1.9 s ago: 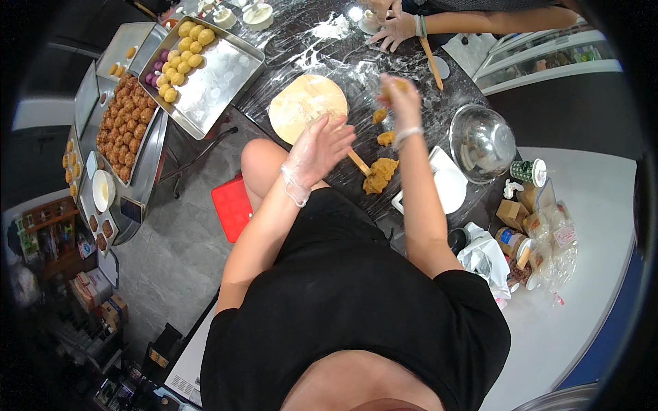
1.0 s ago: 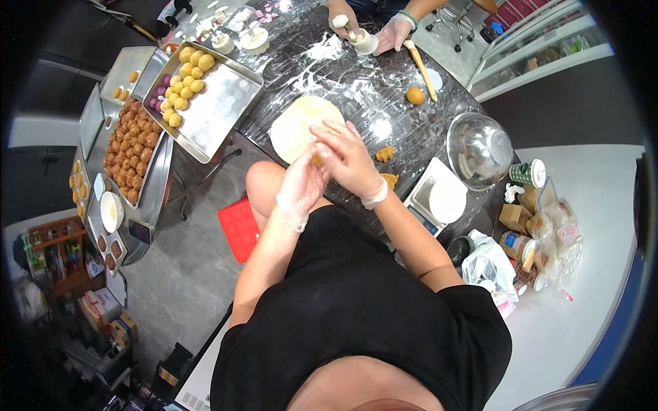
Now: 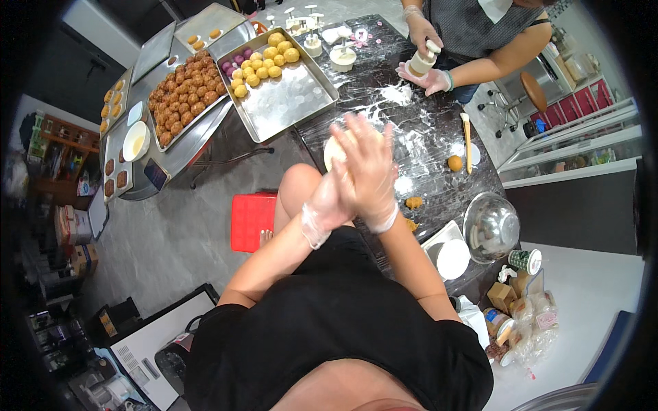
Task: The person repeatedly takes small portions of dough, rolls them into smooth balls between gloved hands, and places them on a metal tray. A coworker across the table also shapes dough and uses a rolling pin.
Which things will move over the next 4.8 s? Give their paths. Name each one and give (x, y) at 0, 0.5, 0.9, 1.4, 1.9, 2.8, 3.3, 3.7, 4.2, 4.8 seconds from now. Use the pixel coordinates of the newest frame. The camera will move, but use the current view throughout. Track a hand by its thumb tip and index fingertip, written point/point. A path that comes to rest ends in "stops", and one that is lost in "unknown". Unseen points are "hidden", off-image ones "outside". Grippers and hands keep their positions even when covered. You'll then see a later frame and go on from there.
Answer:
golden dough wrapper piece: (344, 180) (332, 179) (351, 170) (373, 159) (394, 149) hidden hidden hidden hidden (361, 159)
round wooden dough press: (350, 154) (350, 154) (350, 154) (350, 154) (350, 154) (366, 154) (359, 160) (356, 167) (358, 166) (360, 152)
left hand: (338, 154)/(376, 148) (326, 154)/(339, 149) (339, 151)/(367, 154) (353, 145)/(378, 149) (369, 139)/(398, 159) (358, 144)/(376, 128) (380, 154)/(385, 137) (387, 154)/(393, 139) (388, 156)/(390, 137) (363, 140)/(377, 123)
right hand: (339, 160)/(331, 129) (333, 164)/(332, 142) (345, 158)/(345, 134) (357, 149)/(353, 120) (378, 135)/(379, 142) (362, 166)/(370, 149) (379, 201)/(381, 204) (378, 204)/(377, 209) (380, 201)/(381, 206) (396, 131)/(383, 148)

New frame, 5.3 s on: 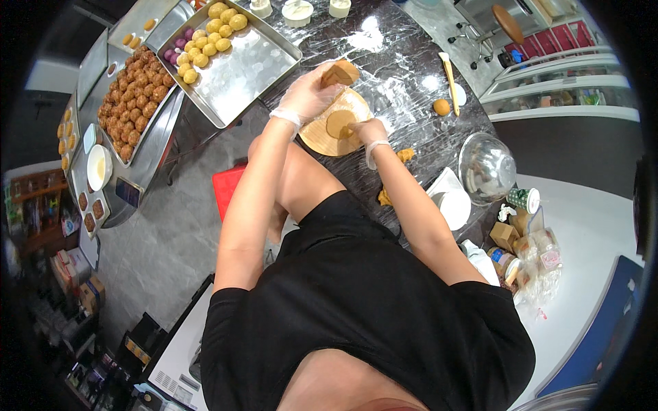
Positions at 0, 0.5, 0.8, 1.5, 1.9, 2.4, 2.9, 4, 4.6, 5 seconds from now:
golden dough wrapper piece: (340, 124) (339, 124) (339, 120) (287, 119) (227, 179) (231, 189) (230, 190) (197, 164) (243, 187) (253, 204)
pale yellow filling ball: hidden hidden hidden hidden (211, 27) (211, 36) (209, 35) (201, 167) hidden hidden
left hand: (339, 87)/(342, 66) (336, 87)/(338, 67) (346, 101)/(353, 81) (261, 103)/(294, 98) (213, 176)/(211, 161) (214, 188)/(219, 176) (212, 191)/(215, 179) (183, 178)/(183, 150) (251, 218)/(222, 188) (271, 215)/(225, 193)
right hand: (349, 125)/(358, 129) (342, 122)/(347, 128) (350, 115)/(350, 114) (300, 136)/(285, 124) (202, 26)/(209, 22) (205, 40)/(212, 36) (203, 37)/(209, 31) (210, 190)/(190, 152) (248, 182)/(225, 187) (255, 193)/(233, 194)

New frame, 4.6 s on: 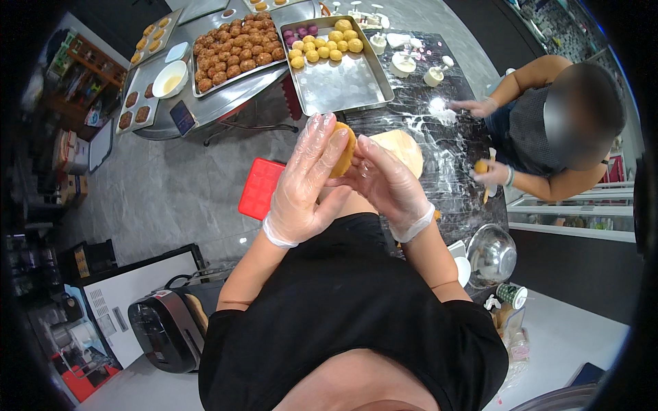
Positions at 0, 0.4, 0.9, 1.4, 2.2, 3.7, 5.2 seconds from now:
golden dough wrapper piece: (341, 149) (335, 170) (342, 162) (337, 173) (334, 161) (321, 158) (339, 156)
left hand: (338, 172)/(347, 131) (351, 180)/(338, 139) (352, 176)/(341, 133) (356, 196)/(351, 138) (356, 180)/(346, 136) (337, 144)/(337, 131) (320, 139)/(345, 130)
right hand: (361, 142)/(333, 138) (353, 156)/(328, 150) (355, 157)/(332, 142) (357, 150)/(331, 146) (358, 151)/(331, 146) (349, 151)/(323, 142) (364, 146)/(333, 141)

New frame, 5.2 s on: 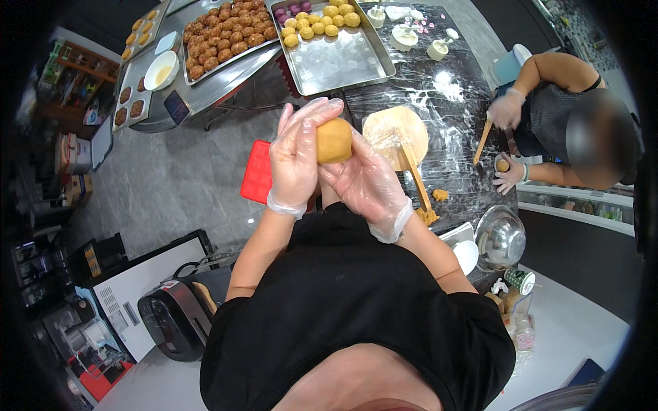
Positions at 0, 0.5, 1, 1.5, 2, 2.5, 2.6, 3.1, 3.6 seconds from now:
golden dough wrapper piece: (332, 141) (339, 133) (344, 164) (351, 160) (355, 164) (350, 158) (342, 167) (348, 168) (350, 168)
left hand: (309, 124)/(337, 112) (301, 132)/(330, 123) (344, 160)/(354, 132) (357, 168)/(361, 131) (351, 152)/(362, 129) (343, 151)/(345, 121) (339, 152)/(344, 122) (340, 153)/(349, 128) (350, 162)/(358, 137)
right hand: (359, 129)/(326, 124) (342, 140)/(339, 103) (326, 192)/(327, 137) (330, 187)/(334, 126) (330, 196)/(331, 128) (330, 172)/(326, 120) (334, 172)/(326, 125) (330, 194)/(327, 129) (331, 195)/(330, 132)

